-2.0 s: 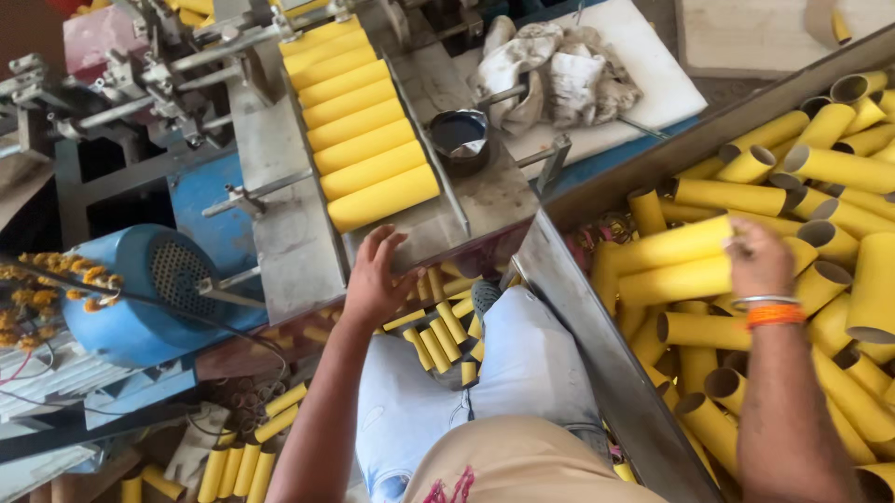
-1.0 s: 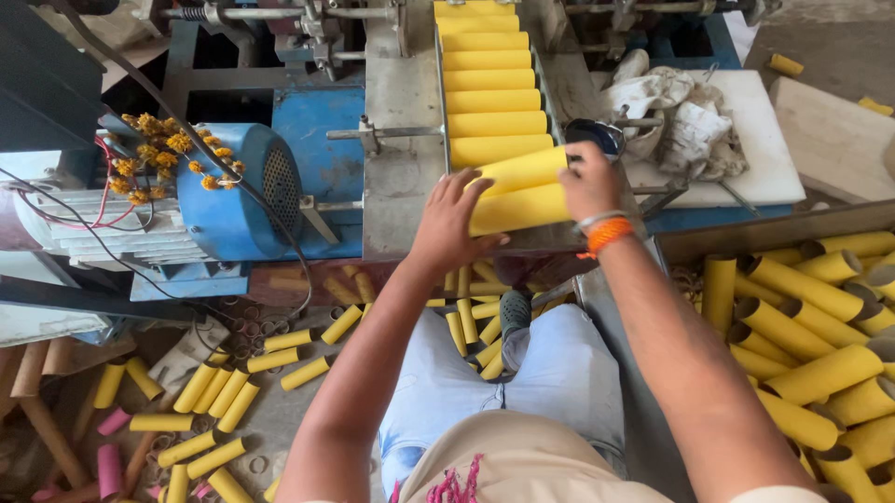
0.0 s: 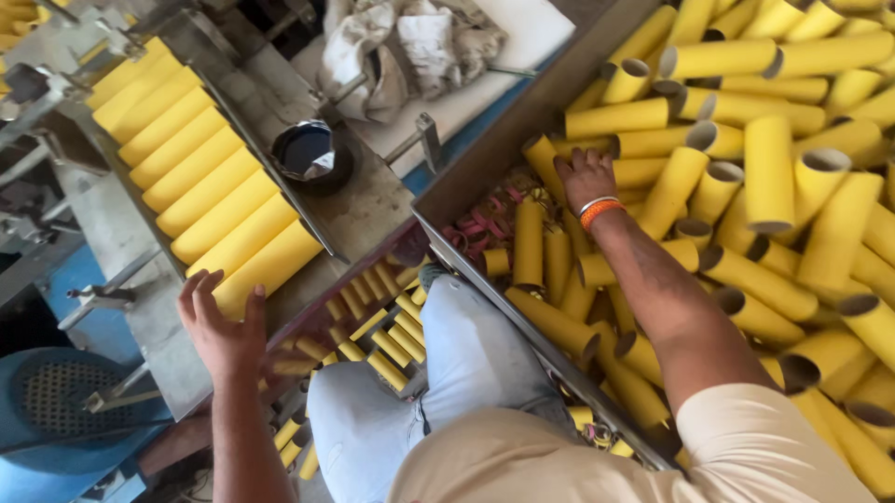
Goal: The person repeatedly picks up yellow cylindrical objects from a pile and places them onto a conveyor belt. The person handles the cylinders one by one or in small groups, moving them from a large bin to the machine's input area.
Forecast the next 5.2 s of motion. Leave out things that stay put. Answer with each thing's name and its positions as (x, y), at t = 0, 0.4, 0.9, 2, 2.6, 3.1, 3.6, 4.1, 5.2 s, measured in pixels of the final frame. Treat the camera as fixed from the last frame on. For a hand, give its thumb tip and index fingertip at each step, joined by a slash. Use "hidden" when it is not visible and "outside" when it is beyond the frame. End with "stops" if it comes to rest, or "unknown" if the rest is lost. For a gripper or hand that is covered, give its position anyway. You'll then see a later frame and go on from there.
pair of yellow cardboard tubes: (256, 254) (220, 207) stops
pair of yellow cardboard tubes: (562, 175) (592, 174) (562, 178) (298, 257) (250, 235) stops
pair of yellow cardboard tubes: hidden hidden hidden hidden (683, 252) (699, 220) (692, 242) (408, 176) (296, 261)
left hand: (262, 290)/(221, 276) (247, 300)/(208, 293) (260, 302)/(222, 292) (320, 305)/(283, 263) (476, 374)/(471, 320) (570, 424)/(581, 376) (380, 321)/(374, 325) (281, 296)/(241, 278) (307, 309)/(262, 274)
right hand: (570, 176)/(560, 159) (538, 173)/(533, 151) (572, 143)/(577, 101) (325, 209)/(326, 185) (658, 256)/(679, 232) (721, 199)/(751, 168) (712, 207)/(705, 191) (459, 141)/(450, 96) (485, 202)/(485, 185)

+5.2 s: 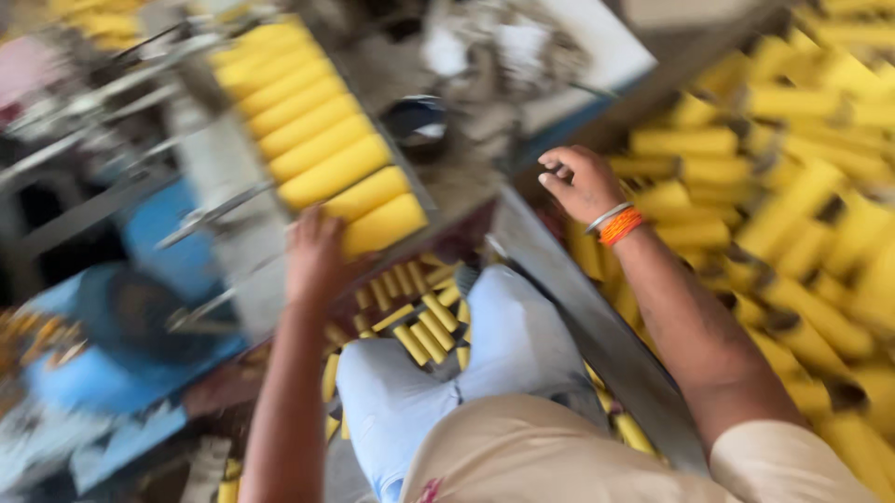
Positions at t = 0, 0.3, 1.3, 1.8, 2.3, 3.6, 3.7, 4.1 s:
pair of yellow cardboard tubes: (372, 210) (343, 208) (322, 195) (265, 116) stops
pair of yellow cardboard tubes: hidden (644, 215) (588, 201) (575, 138) (377, 208) (316, 192) stops
pair of yellow cardboard tubes: hidden hidden hidden hidden hidden (624, 315) (629, 316) (643, 286)
left hand: (374, 256)/(339, 217) (360, 234)/(325, 205) (312, 237)/(277, 222) (342, 227)/(313, 216) (390, 253)/(356, 226) (572, 288)/(571, 244) (574, 288)/(573, 250) (551, 308)/(565, 259)
right hand: (548, 181)/(550, 165) (673, 231)/(692, 210) (585, 210)/(579, 201) (645, 108)/(653, 76) (396, 173)/(394, 155) (629, 286)/(618, 267) (629, 288)/(617, 268) (650, 245)/(636, 230)

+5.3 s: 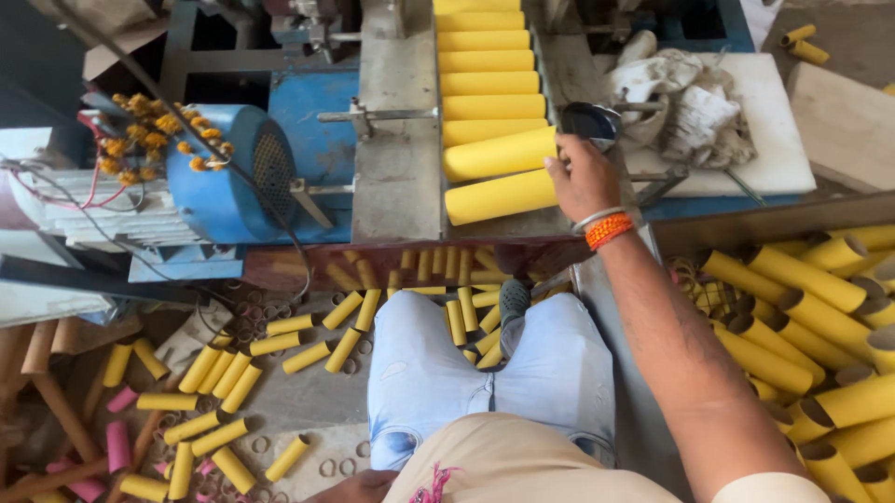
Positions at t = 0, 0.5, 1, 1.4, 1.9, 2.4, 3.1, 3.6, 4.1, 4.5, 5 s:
pair of yellow cardboard tubes: (502, 175) (501, 145) stops
pair of yellow cardboard tubes: hidden hidden (672, 378) (684, 378) (711, 354) (687, 284) (520, 197) (499, 186) (495, 144) stops
pair of yellow cardboard tubes: hidden hidden hidden hidden hidden hidden hidden hidden (709, 363) (705, 354) (821, 271)
left hand: (387, 473)/(389, 471) (399, 429)/(391, 432) (700, 280)/(700, 260) (681, 288)/(677, 257) (727, 295)/(720, 244) (669, 264)/(687, 170) (527, 248)/(524, 195) (564, 248)/(570, 197) (688, 299)/(678, 274) (698, 282)/(682, 263) (719, 293)/(717, 216)
right hand: (554, 156)/(558, 143) (732, 330)/(740, 320) (698, 339)/(694, 316) (683, 331)/(695, 311) (726, 329)/(745, 305) (756, 258)/(756, 213) (576, 183)/(582, 176) (756, 295)/(762, 288) (701, 330)/(706, 307) (694, 328)/(683, 309) outside

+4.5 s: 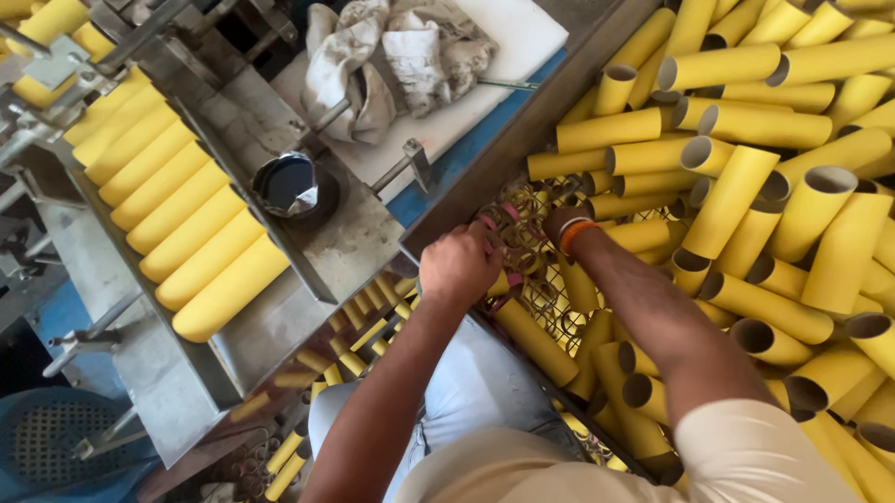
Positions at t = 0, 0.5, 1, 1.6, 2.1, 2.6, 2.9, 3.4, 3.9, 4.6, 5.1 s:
pair of yellow cardboard tubes: (587, 263) (517, 248) (333, 319) (282, 314) (219, 296) stops
pair of yellow cardboard tubes: hidden hidden hidden hidden hidden (610, 157) (587, 157) (551, 190) (557, 226) (554, 252) (405, 307)
left hand: (502, 249)/(481, 239) (464, 318)/(417, 241) (360, 373)/(290, 333) (318, 351)/(265, 321) (376, 352)/(339, 314) (523, 289)/(511, 262) (516, 281)/(500, 256) (509, 276)/(493, 260) (508, 277)/(492, 265) (516, 275)/(496, 254) (416, 363)/(363, 314)
right hand: (565, 245)/(550, 231) (624, 192)/(614, 174) (400, 250)/(387, 240) (320, 263)/(310, 257) (515, 223)/(514, 211) (606, 203)/(636, 172) (614, 170)/(625, 126) (595, 179)/(568, 162) (572, 234)/(562, 224) (596, 240)/(584, 230) (476, 250)/(463, 240)

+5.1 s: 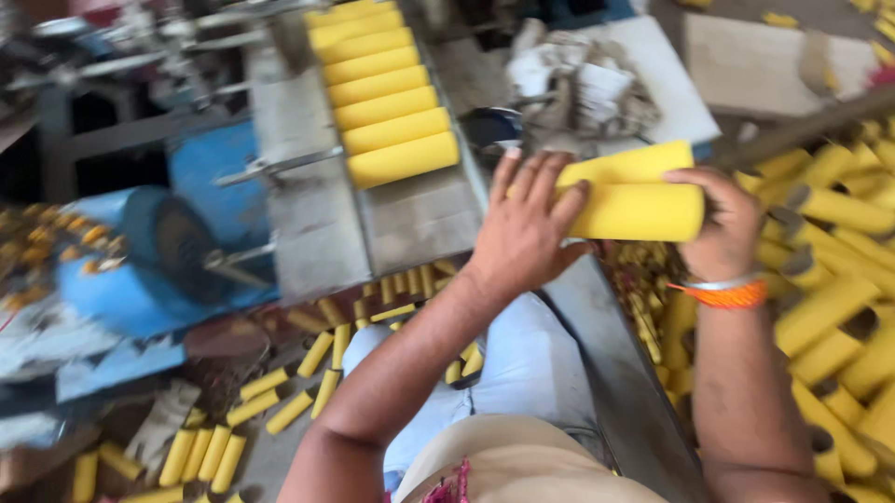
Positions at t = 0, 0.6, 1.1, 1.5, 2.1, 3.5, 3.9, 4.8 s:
pair of yellow cardboard tubes: (629, 193) (428, 196) (409, 154) stops
pair of yellow cardboard tubes: hidden hidden (699, 330) (668, 339) (671, 336) (413, 213) (391, 138) (391, 138)
left hand: (589, 255)/(586, 188) (422, 243)/(404, 194) (590, 271)/(597, 232) (653, 296)/(648, 276) (654, 288)/(652, 274) (397, 239)/(374, 202) (620, 304)/(630, 261) (669, 365)/(668, 339)
right hand: (670, 194)/(670, 178) (556, 194)/(557, 165) (701, 346)/(713, 333) (678, 321)/(670, 293) (636, 323)/(630, 319) (623, 232)/(622, 216) (685, 388)/(697, 368) (776, 404)/(779, 397)

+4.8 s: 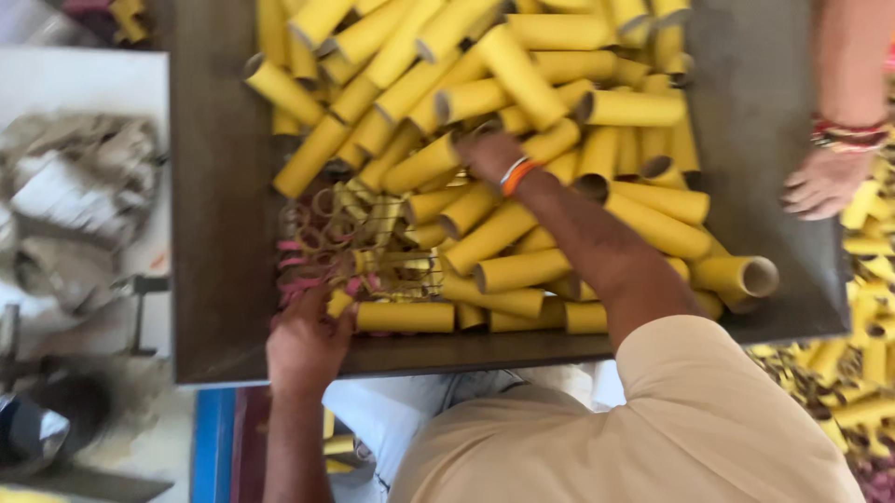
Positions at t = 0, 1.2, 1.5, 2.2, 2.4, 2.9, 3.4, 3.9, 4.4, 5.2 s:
pair of yellow cardboard tubes: (427, 168) (389, 246) (366, 232) outside outside outside outside stops
pair of yellow cardboard tubes: hidden hidden hidden hidden hidden hidden (413, 203) (396, 204) (363, 218) outside
left hand: (354, 311)/(332, 294) (338, 320)/(310, 297) (316, 328)/(292, 310) outside outside outside (275, 339)/(237, 327) (254, 341)/(231, 337) (264, 363)/(212, 330) outside
right hand: (468, 155)/(464, 149) (394, 225)/(396, 189) (377, 195)/(364, 178) outside (2, 496)/outside (317, 207)/(313, 192) (382, 245)/(365, 242) (417, 228)/(411, 217) (354, 185)/(345, 181) (20, 496)/(5, 493)

